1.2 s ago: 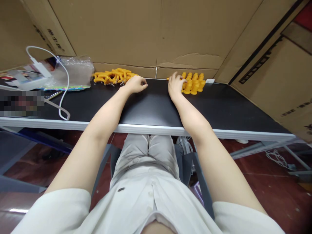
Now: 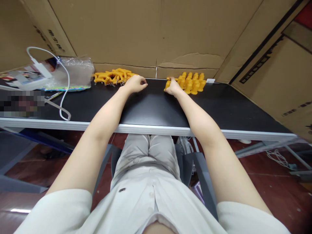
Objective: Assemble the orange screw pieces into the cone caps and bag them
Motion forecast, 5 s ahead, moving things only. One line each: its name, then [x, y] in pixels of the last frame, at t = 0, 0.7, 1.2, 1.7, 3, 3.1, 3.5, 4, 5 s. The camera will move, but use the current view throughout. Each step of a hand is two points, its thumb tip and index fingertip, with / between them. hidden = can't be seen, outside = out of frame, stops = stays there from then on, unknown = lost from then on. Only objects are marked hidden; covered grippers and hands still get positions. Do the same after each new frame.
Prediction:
orange T-handle corkscrew piece: hidden hidden hidden [122, 79] [135, 79] [136, 80] [136, 81] [140, 79] [146, 82]
left hand: [146, 86]/[146, 87] [145, 86]/[145, 86] [135, 79]/[130, 78] [137, 82]/[130, 79] [137, 71]/[134, 71] [138, 72]/[135, 73] [137, 74]/[136, 73] [138, 84]/[138, 82] [144, 85]/[145, 81]
right hand: [166, 91]/[167, 78] [164, 91]/[169, 79] [164, 90]/[168, 81] [164, 90]/[169, 82] [164, 90]/[168, 84] [164, 90]/[168, 84] [164, 90]/[167, 84] [164, 90]/[167, 84] [163, 88]/[160, 82]

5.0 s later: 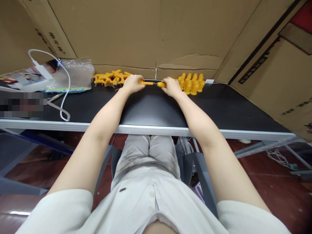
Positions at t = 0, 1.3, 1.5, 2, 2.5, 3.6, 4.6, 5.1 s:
right hand: [163, 88]/[160, 83] [157, 73]/[161, 85] [158, 82]/[163, 82] [163, 64]/[160, 85] [161, 82]/[162, 78] [159, 71]/[163, 82] [161, 65]/[160, 84] [161, 74]/[161, 82]

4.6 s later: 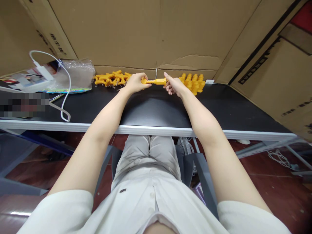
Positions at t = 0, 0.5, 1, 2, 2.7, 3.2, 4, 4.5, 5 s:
orange cone cap: [161, 82] [159, 82] [159, 82] [169, 85] [170, 86] [170, 86] hidden hidden hidden
orange T-handle corkscrew piece: [148, 81] [147, 81] [147, 81] [167, 80] stops
orange cone cap: hidden hidden hidden hidden hidden [180, 89] [160, 91] [160, 90] [160, 87]
orange T-handle corkscrew piece: hidden hidden hidden hidden hidden hidden [122, 80] [127, 69] [137, 69]
left hand: [148, 86]/[146, 82] [147, 86]/[145, 82] [147, 86]/[145, 82] [146, 86]/[148, 75] [146, 86]/[149, 78] [143, 83]/[145, 80] [139, 86]/[132, 85] [133, 66]/[130, 73] [139, 61]/[137, 71]
right hand: [161, 66]/[161, 85] [161, 74]/[161, 82] [160, 80]/[162, 81] [173, 86]/[166, 83] [178, 77]/[175, 72] [177, 84]/[175, 84] [160, 86]/[160, 85] [159, 87]/[160, 86] [159, 92]/[158, 86]

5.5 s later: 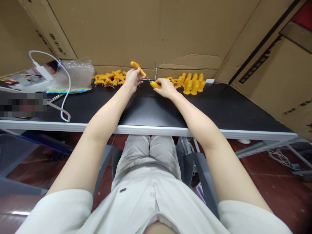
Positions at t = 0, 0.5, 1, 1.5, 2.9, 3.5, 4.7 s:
orange cone cap: [156, 85] [159, 85] [160, 82] [160, 80] [161, 81] [161, 80] [158, 80]
orange T-handle corkscrew piece: [140, 70] [147, 82] stops
left hand: [141, 64]/[140, 69] [149, 79]/[146, 77] [142, 89]/[145, 81] [142, 85]/[145, 78] [143, 85]/[146, 80] stops
right hand: [155, 89]/[154, 86] [159, 88]/[157, 83] [159, 87]/[157, 79] [157, 72]/[164, 79] [160, 68]/[163, 82] [157, 74]/[163, 79] [157, 75]/[161, 82]

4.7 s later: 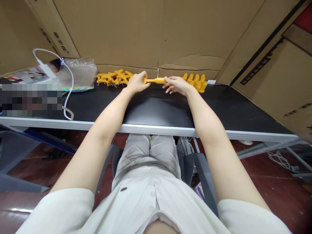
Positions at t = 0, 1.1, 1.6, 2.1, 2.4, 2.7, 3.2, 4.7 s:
orange cone cap: [161, 81] [163, 81] [162, 81] [161, 80] [162, 80] [162, 80] [174, 75] [165, 84]
orange T-handle corkscrew piece: [149, 81] [150, 81] [149, 81] [149, 80] [149, 80] [150, 80] [165, 69] [163, 79]
left hand: [148, 85]/[148, 79] [149, 85]/[150, 78] [148, 85]/[149, 78] [149, 85]/[149, 78] [149, 85]/[149, 79] [149, 85]/[149, 79] [146, 85]/[146, 71] [147, 85]/[148, 81]
right hand: [160, 75]/[163, 82] [160, 67]/[163, 83] [160, 73]/[165, 80] [163, 73]/[166, 80] [164, 73]/[167, 79] [165, 74]/[166, 79] [165, 73]/[171, 72] [168, 87]/[165, 76]

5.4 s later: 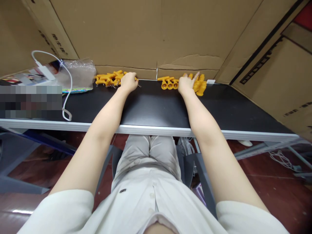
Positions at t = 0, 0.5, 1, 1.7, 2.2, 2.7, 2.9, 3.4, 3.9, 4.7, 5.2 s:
orange cone cap: [187, 88] [162, 90] [161, 90] [161, 88] [163, 85] [166, 84] [165, 85] [160, 83] stops
orange T-handle corkscrew piece: hidden [125, 81] [135, 73] [140, 84] [144, 78] [146, 84] [147, 84] [147, 83] [147, 82] stops
left hand: [136, 83]/[138, 80] [132, 92]/[133, 86] [135, 69]/[132, 69] [142, 76]/[140, 75] [143, 85]/[143, 84] [142, 88]/[144, 83] [144, 88]/[146, 84] [144, 87]/[146, 83] [144, 86]/[146, 83] stops
right hand: [178, 80]/[177, 81] [162, 88]/[160, 85] [160, 89]/[159, 85] [160, 93]/[160, 89] [163, 91]/[161, 87] [170, 89]/[166, 85] [166, 89]/[162, 85] [161, 90]/[161, 80] [157, 82]/[163, 85] [156, 75]/[164, 82] [158, 78]/[160, 82]

